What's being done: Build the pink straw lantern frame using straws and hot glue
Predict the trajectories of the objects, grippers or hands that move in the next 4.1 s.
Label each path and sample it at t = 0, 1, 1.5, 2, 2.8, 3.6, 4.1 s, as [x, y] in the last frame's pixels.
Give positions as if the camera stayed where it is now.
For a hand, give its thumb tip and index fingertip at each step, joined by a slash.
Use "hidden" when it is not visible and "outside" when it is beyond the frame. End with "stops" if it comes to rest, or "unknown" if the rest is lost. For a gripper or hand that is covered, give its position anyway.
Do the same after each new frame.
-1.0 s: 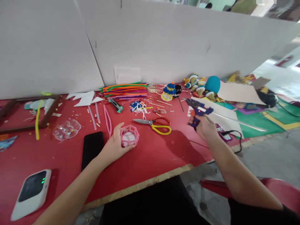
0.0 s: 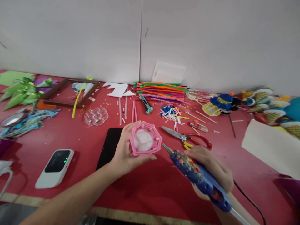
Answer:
pink straw lantern frame: [145, 139] [154, 143] [151, 139] [151, 141] [147, 142] [141, 131] [143, 133]
blue hot glue gun: [199, 176] hidden hidden [196, 167] [196, 156] stops
left hand: [156, 159]/[141, 124] [158, 162]/[148, 128] [156, 157]/[143, 125] [158, 158]/[144, 130] [155, 160]/[141, 129] [149, 147]/[140, 125] [151, 149]/[141, 126]

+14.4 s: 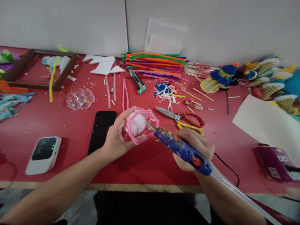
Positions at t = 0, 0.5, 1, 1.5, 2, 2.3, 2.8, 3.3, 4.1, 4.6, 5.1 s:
pink straw lantern frame: [141, 125] [132, 120] [132, 119] [133, 120] [133, 119] [132, 119] [132, 119] [131, 118] [129, 116] [90, 100] [97, 100]
blue hot glue gun: [182, 149] [179, 153] [178, 153] [178, 152] [179, 152] [179, 153] [180, 153] [179, 150] [210, 116] [221, 126] [229, 130]
left hand: [145, 140]/[135, 110] [140, 129]/[124, 104] [140, 129]/[127, 105] [141, 130]/[126, 105] [142, 131]/[127, 105] [141, 130]/[124, 104] [141, 131]/[126, 107] [141, 130]/[124, 105] [137, 127]/[120, 104] [117, 107]/[96, 90] unknown
right hand: [176, 148]/[174, 144] [174, 152]/[172, 145] [175, 152]/[172, 147] [175, 152]/[173, 146] [176, 153]/[174, 147] [177, 152]/[174, 148] [176, 152]/[172, 145] [176, 150]/[171, 143] [208, 131]/[209, 115] [233, 129]/[223, 117] [126, 127]/[120, 125]

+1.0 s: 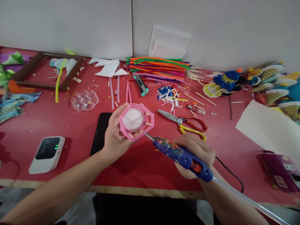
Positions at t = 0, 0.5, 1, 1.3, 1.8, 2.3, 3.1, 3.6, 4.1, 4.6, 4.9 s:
pink straw lantern frame: [136, 121] [137, 122] [137, 121] [136, 121] [136, 121] [135, 120] [132, 118] [96, 101] [102, 102] [108, 102] [119, 104]
blue hot glue gun: [182, 157] [182, 156] [183, 156] [183, 157] [184, 157] [183, 154] [214, 120] [225, 131] [234, 135] stops
long pink straw: [130, 93] [130, 93] [130, 93] [130, 93] [130, 93] [130, 93] [130, 93] [130, 93] [130, 93] [134, 122] [139, 125]
long pink straw: [127, 93] [127, 93] [127, 93] [127, 93] [127, 93] [127, 93] [127, 93] [127, 93] [127, 93] [138, 129] [141, 129]
left hand: [143, 132]/[132, 107] [144, 133]/[131, 107] [146, 133]/[132, 108] [145, 133]/[129, 107] [145, 134]/[131, 109] [144, 133]/[129, 107] [140, 130]/[124, 107] [122, 109]/[102, 92] unknown
right hand: [179, 156]/[176, 151] [179, 156]/[176, 150] [179, 157]/[177, 151] [180, 156]/[177, 152] [179, 156]/[175, 149] [179, 154]/[175, 147] [212, 136]/[213, 120] [237, 135]/[227, 122] [129, 129]/[123, 126] [134, 132]/[134, 130] [155, 143]/[145, 138]

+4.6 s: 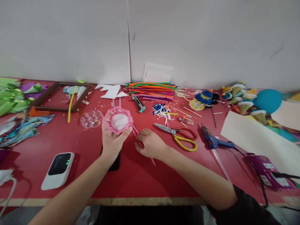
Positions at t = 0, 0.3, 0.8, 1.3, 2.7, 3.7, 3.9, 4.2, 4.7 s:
pink straw lantern frame: [118, 120] [125, 121] [138, 116] stops
red and yellow scissors: [178, 134] [178, 134] [178, 134] [178, 134] [178, 134] [178, 134] [178, 134] [177, 134] [180, 143]
long pink straw: [137, 135] [141, 137] [155, 161] [159, 157] [120, 170] [102, 155] stops
long pink straw: [140, 141] [143, 140] [157, 162] [162, 154] [140, 162] [143, 166] [140, 164] [136, 160] [138, 163]
left hand: [131, 127]/[117, 116] [135, 129]/[123, 117] [142, 127]/[136, 112] [139, 130]/[128, 117] [144, 139]/[142, 145] [149, 151]/[150, 152] [147, 151]/[146, 154] [145, 148]/[144, 153] [145, 147]/[143, 148]
right hand: [137, 144]/[137, 143] [156, 153]/[146, 149] [173, 159]/[168, 162] [174, 141]/[165, 142] [161, 136]/[161, 138] [161, 136]/[163, 138] [166, 138]/[166, 135] [194, 144]/[185, 136] [187, 151]/[185, 148]

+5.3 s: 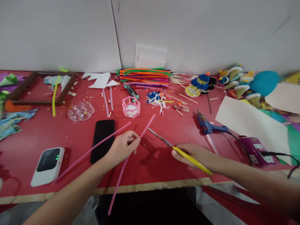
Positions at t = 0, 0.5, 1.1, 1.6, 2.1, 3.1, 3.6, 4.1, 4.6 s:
red and yellow scissors: [177, 149] [176, 151] [174, 152] [173, 152] [173, 150] [174, 151] [174, 157] [173, 160] [176, 150]
long pink straw: [127, 159] [127, 166] [130, 162] [129, 165] [128, 165] [127, 170] [127, 164] [125, 165] [131, 151]
left hand: [139, 140]/[139, 143] [139, 141]/[142, 136] [138, 141]/[142, 135] [139, 141]/[142, 134] [138, 140]/[142, 134] [138, 138]/[140, 135] [139, 137]/[138, 134] [140, 139]/[139, 135] [140, 137]/[140, 138]
right hand: [169, 154]/[182, 161] [168, 155]/[183, 162] [164, 156]/[179, 163] [164, 155]/[179, 162] [162, 153]/[181, 161] [165, 155]/[182, 162] [164, 160]/[183, 168] [162, 164]/[182, 170] [165, 152]/[183, 162]

